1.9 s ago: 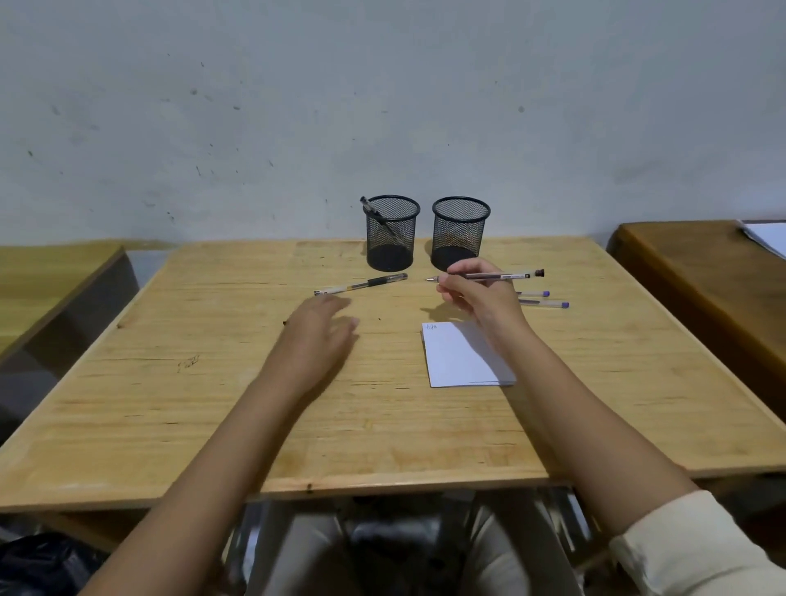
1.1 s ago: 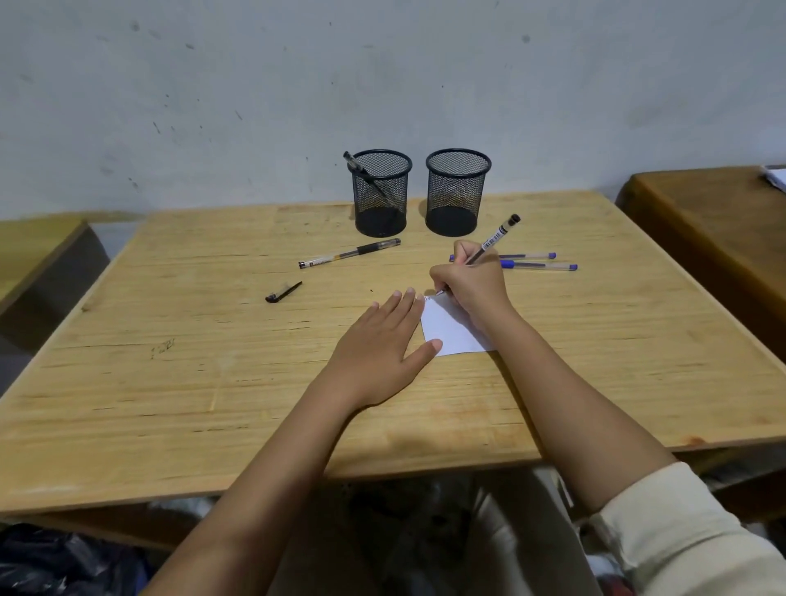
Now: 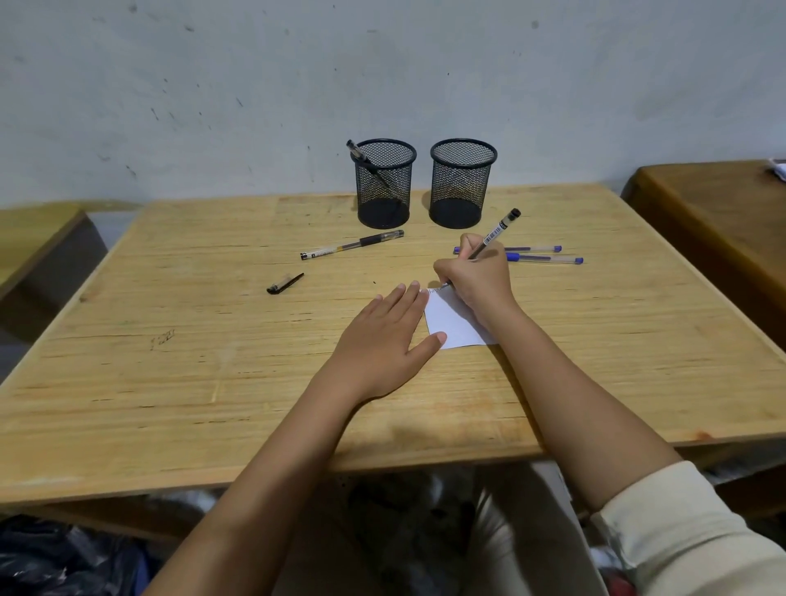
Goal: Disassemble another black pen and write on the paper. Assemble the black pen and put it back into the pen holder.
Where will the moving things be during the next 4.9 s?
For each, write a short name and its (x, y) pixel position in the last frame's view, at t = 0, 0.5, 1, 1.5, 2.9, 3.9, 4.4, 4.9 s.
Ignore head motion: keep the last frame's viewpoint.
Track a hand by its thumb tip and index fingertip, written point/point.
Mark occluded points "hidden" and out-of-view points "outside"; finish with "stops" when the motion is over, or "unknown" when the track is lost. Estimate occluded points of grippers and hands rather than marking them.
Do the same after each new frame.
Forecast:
black gel pen: (483, 246) (486, 241) (513, 254) (495, 233) (443, 238) (441, 141) (431, 104) (376, 162)
black pen cap: (285, 284) (285, 284) (285, 284) (285, 284) (374, 257) (464, 78) (460, 57) (358, 129)
left hand: (440, 329)/(428, 282) (440, 329)/(427, 282) (439, 329)/(426, 283) (429, 320)/(419, 267) (377, 265)/(376, 249) (361, 132)/(340, 113) (393, 164)/(364, 134) (391, 167)/(372, 143)
right hand: (439, 271)/(462, 266) (443, 271)/(468, 266) (451, 259)/(481, 258) (451, 232)/(448, 221) (396, 251)/(389, 243) (417, 182)/(423, 157) (417, 109)/(422, 107) (410, 127)/(411, 120)

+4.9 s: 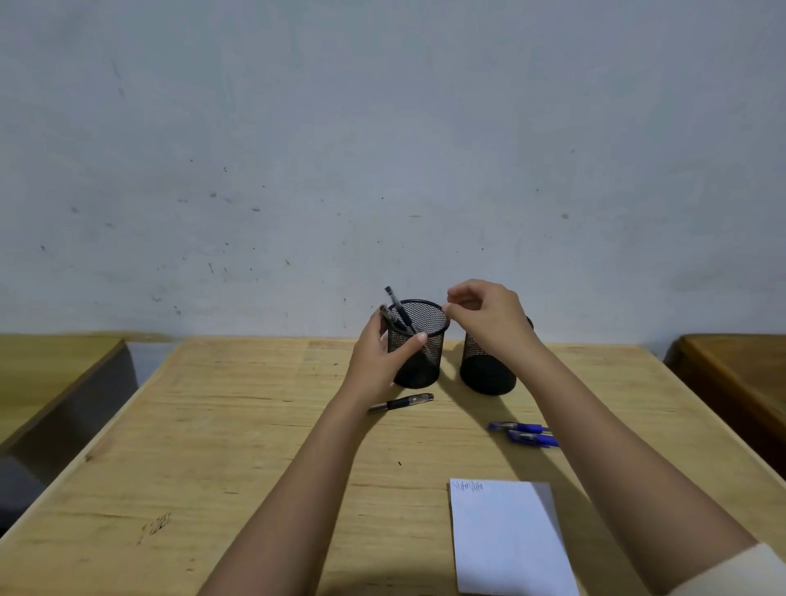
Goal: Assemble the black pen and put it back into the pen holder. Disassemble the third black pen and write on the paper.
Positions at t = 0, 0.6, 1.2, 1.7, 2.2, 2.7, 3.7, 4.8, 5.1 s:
black gel pen: (383, 407) (374, 411) (382, 375) (433, 397) (524, 393) (538, 437) (550, 456) (536, 442) (538, 438)
clear and black pen cap: (419, 398) (385, 406) (340, 417) (368, 425) (277, 461) (307, 485) (314, 519) stops
left hand: (425, 337)/(407, 311) (336, 473)/(302, 418) (337, 427)/(346, 413) (354, 419)/(367, 416) (274, 457)/(283, 443) (335, 466)/(325, 438) (486, 556)/(468, 475) stops
right hand: (446, 302)/(447, 293) (382, 412)/(373, 400) (368, 390)/(374, 379) (391, 418)/(393, 401) (465, 398)/(479, 387) (474, 440)/(480, 426) (486, 467)/(512, 466) (485, 467)/(515, 464) (488, 469)/(520, 467)

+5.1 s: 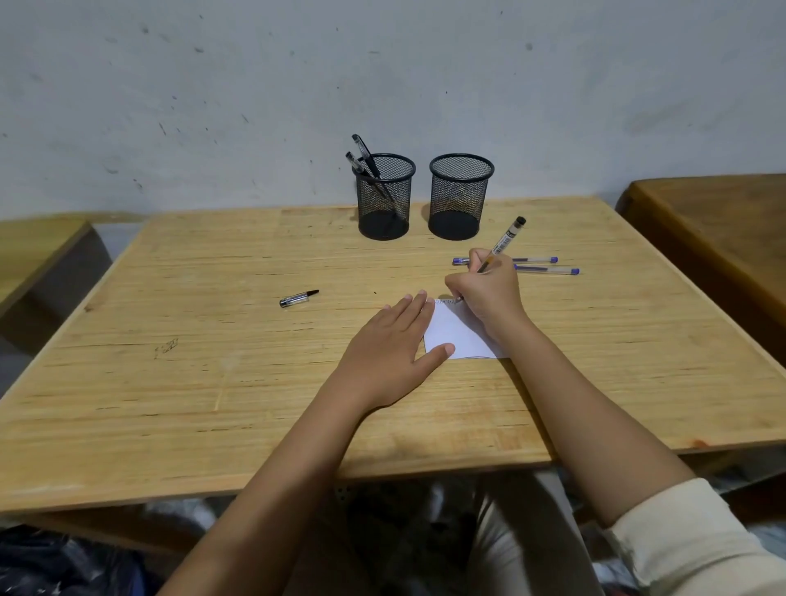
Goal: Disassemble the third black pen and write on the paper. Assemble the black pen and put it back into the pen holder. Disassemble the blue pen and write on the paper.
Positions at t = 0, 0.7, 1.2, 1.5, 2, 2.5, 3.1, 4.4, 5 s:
black gel pen: (493, 254) (511, 270) (500, 244) (466, 253) (428, 267) (433, 258) (386, 243) (394, 172) (382, 174)
clear and black pen cap: (298, 297) (298, 297) (298, 297) (298, 297) (359, 280) (366, 271) (333, 212) (395, 135) (372, 139)
blue gel pen: (531, 269) (531, 269) (531, 269) (531, 269) (531, 269) (531, 269) (531, 269) (531, 269) (532, 247)
left hand: (447, 341)/(433, 291) (448, 342)/(431, 291) (334, 295)/(314, 260) (308, 297)/(305, 295) (365, 286)/(363, 272) (377, 283)/(373, 267) (338, 224)/(334, 200) (395, 175)/(363, 162) (372, 286)/(347, 257)
right hand: (451, 287)/(476, 278) (456, 269)/(473, 267) (463, 248)/(453, 239) (429, 261)/(423, 254) (396, 269)/(390, 264) (399, 268)/(398, 259) (407, 262)/(405, 248) (404, 144)/(403, 134) (514, 271)/(504, 265)

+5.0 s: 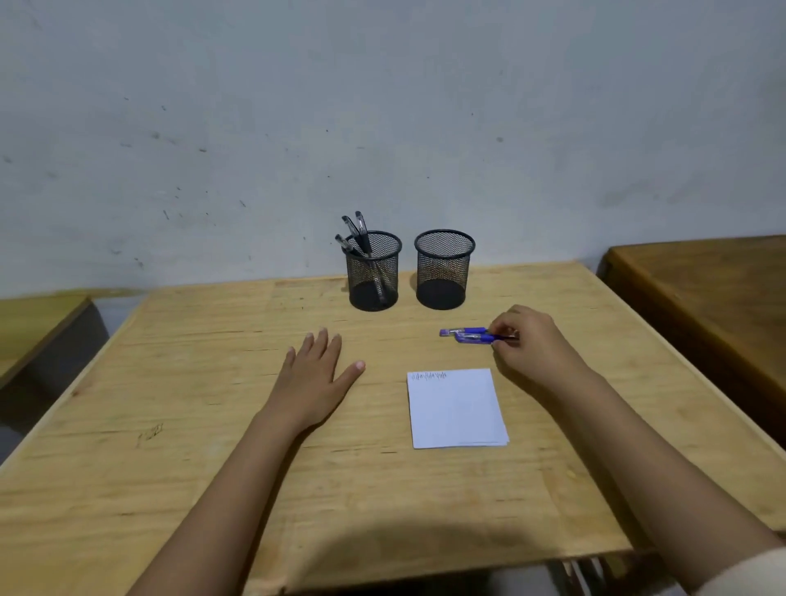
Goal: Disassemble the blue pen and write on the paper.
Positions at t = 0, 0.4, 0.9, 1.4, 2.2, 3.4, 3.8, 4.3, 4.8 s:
blue gel pen: (506, 337) (509, 344) (426, 376) (344, 439) (462, 386) (489, 363) (477, 363) stops
clear and blue pen cap: (470, 337) (469, 332) (389, 328) (343, 330) (321, 378) stops
left hand: (360, 361)/(336, 330) (359, 361)/(334, 331) (386, 320)/(393, 326) (347, 332)/(353, 321) (321, 372)/(325, 365) (447, 421)/(432, 369) stops
right hand: (500, 342)/(490, 336) (491, 338)/(485, 336) (416, 324)/(411, 322) (396, 337)/(403, 322) (447, 333)/(443, 323) (446, 359)/(469, 356) (445, 360)/(463, 355) (445, 356)/(468, 355) (448, 357)/(472, 355)

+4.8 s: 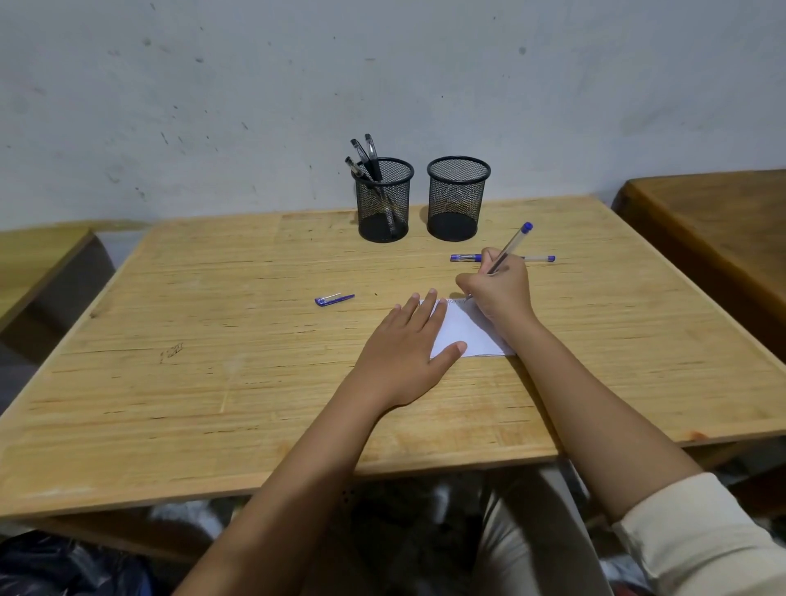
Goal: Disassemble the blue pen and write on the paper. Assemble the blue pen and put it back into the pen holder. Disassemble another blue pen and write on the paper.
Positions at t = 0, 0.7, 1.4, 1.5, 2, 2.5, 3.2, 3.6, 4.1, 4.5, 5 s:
blue gel pen: (501, 258) (518, 267) (484, 254) (481, 252) (493, 247) (467, 218) (549, 125) (478, 170) (465, 186) stops
clear and blue pen cap: (334, 299) (334, 299) (370, 289) (392, 280) (423, 254) (415, 195) (594, 85) (494, 145) (483, 168) stops
blue gel pen: (504, 258) (504, 258) (504, 258) (504, 258) (504, 258) (504, 258) (504, 258) (504, 258) (504, 258) (557, 193) (510, 171)
clear and blue pen cap: (464, 258) (464, 258) (464, 258) (464, 258) (464, 258) (464, 258) (464, 258) (464, 258) (464, 258) (458, 255) (383, 240)
left hand: (459, 339)/(444, 293) (468, 343)/(442, 280) (373, 294)/(375, 291) (396, 287)/(399, 280) (433, 262)/(430, 250) (420, 201)/(416, 180) (474, 169)/(430, 154) (469, 173)/(426, 156) (454, 242)/(429, 213) (416, 284)/(394, 252) (390, 237)/(399, 235)
right hand: (461, 282)/(486, 278) (468, 266)/(475, 260) (435, 266)/(445, 259) (431, 266)/(440, 258) (442, 256)/(450, 245) (485, 240)/(484, 221) (522, 134)/(527, 133) (472, 162)/(473, 156) (505, 230)/(502, 213) (501, 256)/(488, 253) (443, 243)/(437, 235)

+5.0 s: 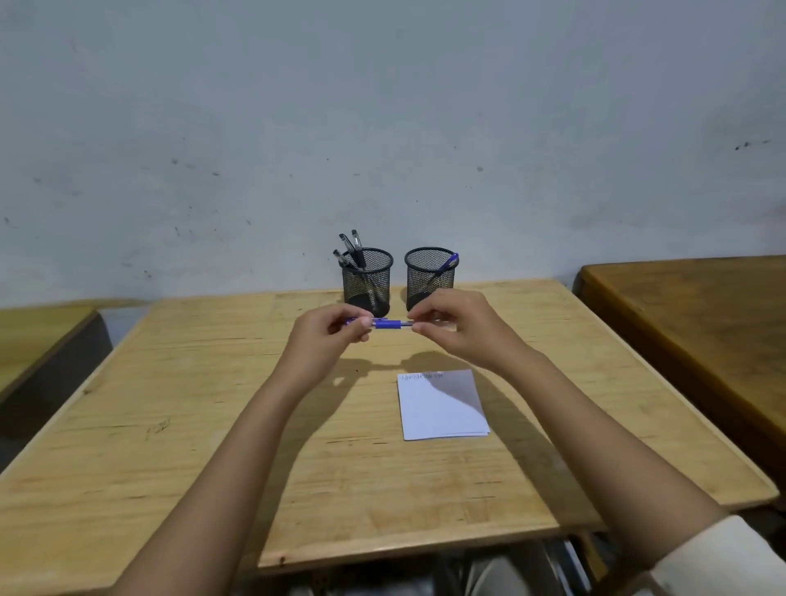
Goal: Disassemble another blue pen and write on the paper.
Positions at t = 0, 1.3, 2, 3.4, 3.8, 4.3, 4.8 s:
blue gel pen: (404, 323) (423, 340) (490, 330) (479, 343) (476, 343) (479, 341) (476, 334)
clear and blue pen cap: (362, 323) (374, 349) (323, 361) (330, 365) stops
left hand: (368, 321)/(375, 320) (372, 350)/(378, 342) (323, 362)/(327, 359) (437, 408)/(431, 368) (436, 408)/(430, 367) (437, 409)/(429, 367) (433, 403)/(426, 362)
right hand: (415, 327)/(409, 320) (392, 352)/(392, 339) (453, 332)/(456, 330) (444, 361)/(465, 358) (445, 363)/(465, 358) (446, 360)/(464, 358) (444, 355)/(463, 350)

